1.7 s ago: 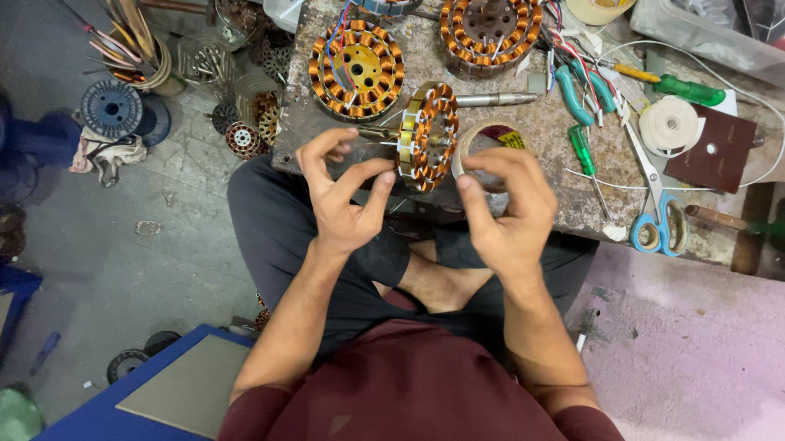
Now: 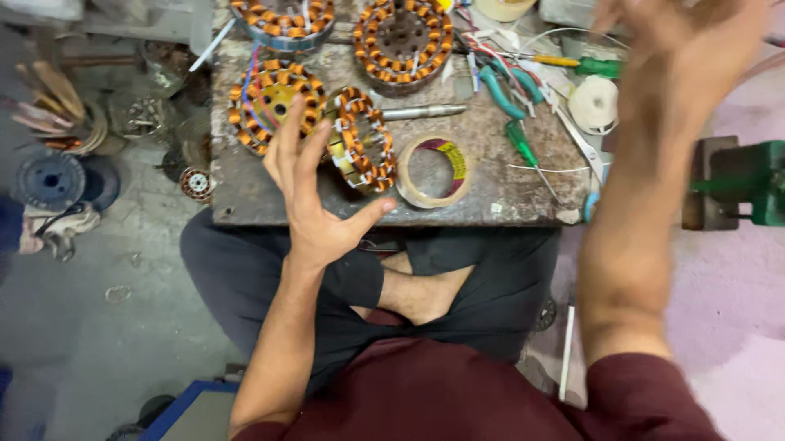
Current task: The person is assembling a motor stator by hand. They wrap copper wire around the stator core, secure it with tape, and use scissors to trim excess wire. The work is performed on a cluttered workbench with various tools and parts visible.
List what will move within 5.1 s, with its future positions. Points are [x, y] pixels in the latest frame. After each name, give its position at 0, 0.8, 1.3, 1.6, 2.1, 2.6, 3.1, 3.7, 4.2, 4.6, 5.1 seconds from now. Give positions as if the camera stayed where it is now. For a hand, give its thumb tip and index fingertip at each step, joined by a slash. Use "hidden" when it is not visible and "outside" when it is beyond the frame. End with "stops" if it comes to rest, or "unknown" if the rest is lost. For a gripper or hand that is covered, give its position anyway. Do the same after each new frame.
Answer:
left hand: [398, 195]/[322, 118] [401, 187]/[337, 114] [356, 174]/[329, 134] [345, 166]/[342, 159] [349, 167]/[343, 157] [350, 165]/[342, 155] [345, 165]/[340, 160] [348, 199]/[293, 171] [346, 200]/[333, 195] [352, 199]/[340, 192] [353, 197]/[348, 191]

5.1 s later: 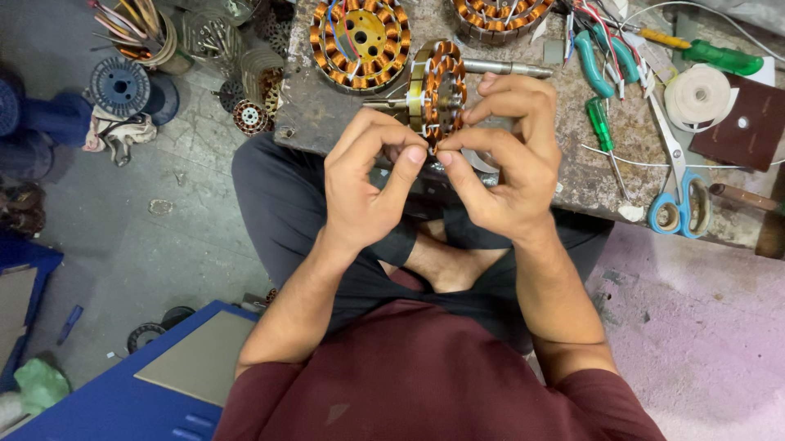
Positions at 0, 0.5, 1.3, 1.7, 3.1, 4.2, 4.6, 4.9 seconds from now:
copper-wound stator with white hub and shaft: [435, 93] [433, 101] [433, 107] [434, 108] [449, 100] [456, 105] [515, 143] [559, 152]
left hand: [421, 149]/[417, 141] [420, 149]/[417, 146] [402, 141]/[394, 128] [403, 142]/[396, 128] [375, 140]/[370, 119] [398, 154]/[360, 125] [477, 128]/[471, 102] [563, 128]/[553, 113]
right hand: [440, 153]/[449, 141] [442, 155]/[450, 148] [453, 144]/[460, 141] [450, 142]/[457, 138] [452, 149]/[463, 138] [435, 168]/[473, 100] [469, 204]/[534, 164] [520, 201]/[581, 188]

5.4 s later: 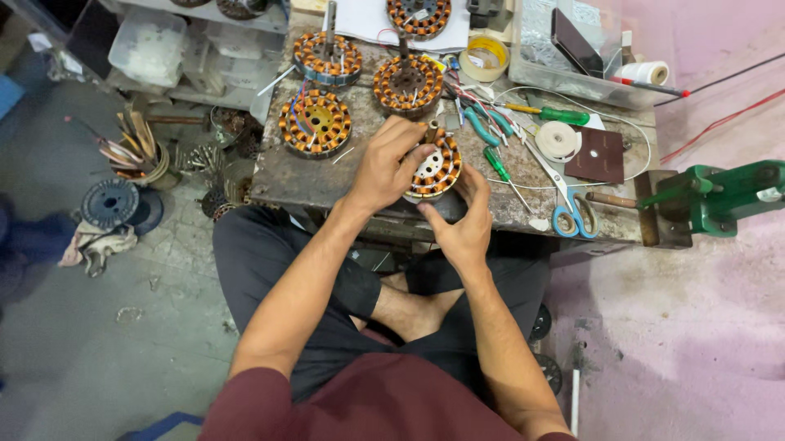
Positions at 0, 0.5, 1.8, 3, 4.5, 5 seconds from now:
copper-wound stator with white hub and shaft: [429, 163] [420, 167] [404, 145] stops
left hand: [431, 148]/[426, 132] [399, 152]/[400, 143] [409, 182]/[409, 167] [417, 169]/[412, 164] stops
right hand: [415, 200]/[466, 155] [408, 209]/[460, 172] [429, 173]/[420, 161] [425, 165]/[418, 155] [433, 178]/[431, 167] [436, 179]/[437, 170]

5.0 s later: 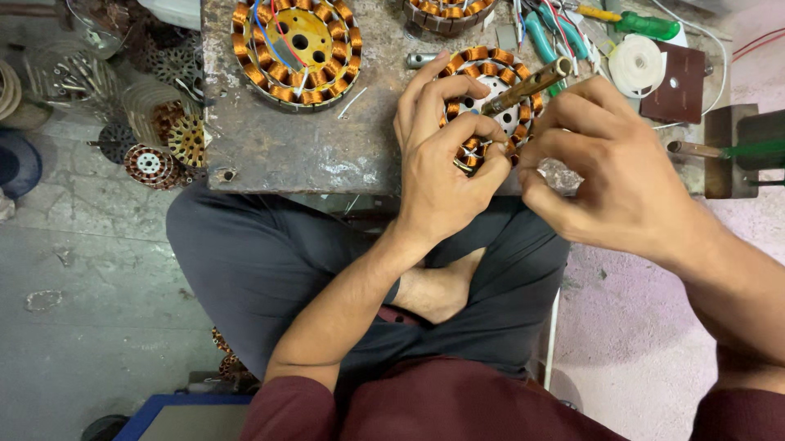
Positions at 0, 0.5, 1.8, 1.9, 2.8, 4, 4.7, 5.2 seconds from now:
left hand: [495, 149]/[496, 146] [495, 150]/[498, 143] [493, 154]/[498, 141] [494, 157]/[499, 143] [532, 179]/[533, 162] [528, 166]/[529, 163] [531, 170]/[536, 160] [530, 173]/[526, 168]
right hand: [532, 168]/[538, 156] [534, 154]/[539, 144] [531, 138]/[540, 126] [532, 165]/[537, 154] [559, 168]/[568, 160] [563, 187]/[579, 181] [570, 166]/[570, 166] [574, 172]/[585, 174]

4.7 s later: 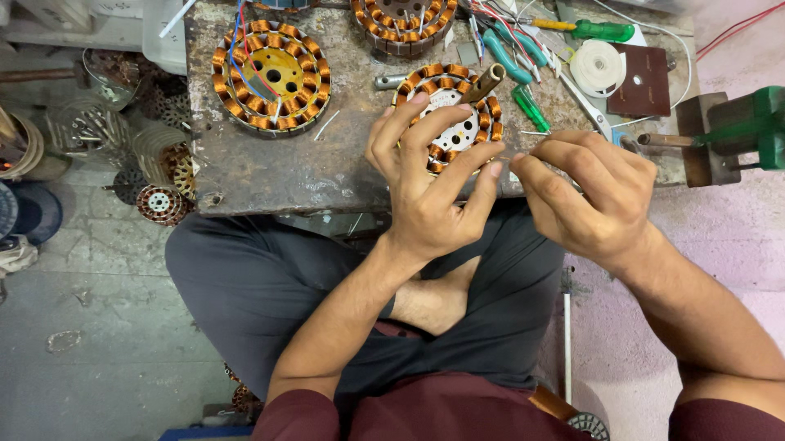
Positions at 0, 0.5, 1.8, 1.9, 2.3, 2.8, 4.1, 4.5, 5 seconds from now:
right hand: [526, 158]/[521, 156] [531, 163]/[536, 163] [514, 171]/[511, 161] [509, 173]/[510, 161] [513, 163]/[518, 155] [507, 188]/[508, 168] [511, 179]/[513, 167] [517, 175]/[526, 161] [521, 180]/[521, 170]

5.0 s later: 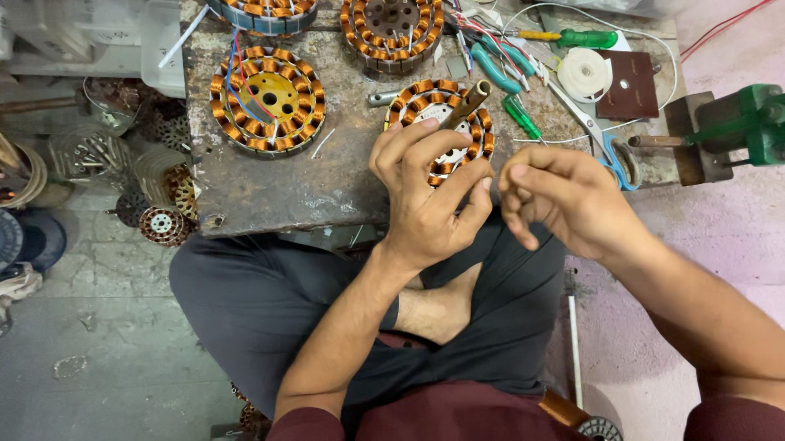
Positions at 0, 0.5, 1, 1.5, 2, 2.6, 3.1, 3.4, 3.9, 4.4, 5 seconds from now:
copper-wound stator with white hub and shaft: [440, 134] [441, 133] [441, 132] [440, 129] [442, 134] [410, 115] stops
red and white lead wire with connector: hidden hidden hidden hidden hidden hidden hidden [531, 25] [521, 35] [535, 51] [538, 55]
left hand: [485, 181]/[484, 170] [482, 182]/[485, 169] [483, 179]/[485, 165] [484, 175]/[487, 163] [455, 161]/[430, 136] [434, 153]/[373, 106] [405, 137]/[389, 116] [381, 110]/[385, 99] [369, 102]/[381, 95] [377, 142]/[393, 120] [408, 204]/[382, 199]
right hand: [511, 186]/[511, 176] [496, 188]/[502, 171] [506, 175]/[507, 167] [507, 167]/[514, 161] [526, 127]/[536, 108] [508, 264]/[511, 256] [559, 128]/[563, 121] [553, 68]/[561, 60] [554, 66]/[557, 57] [561, 59]/[571, 35] [564, 111]/[579, 97]

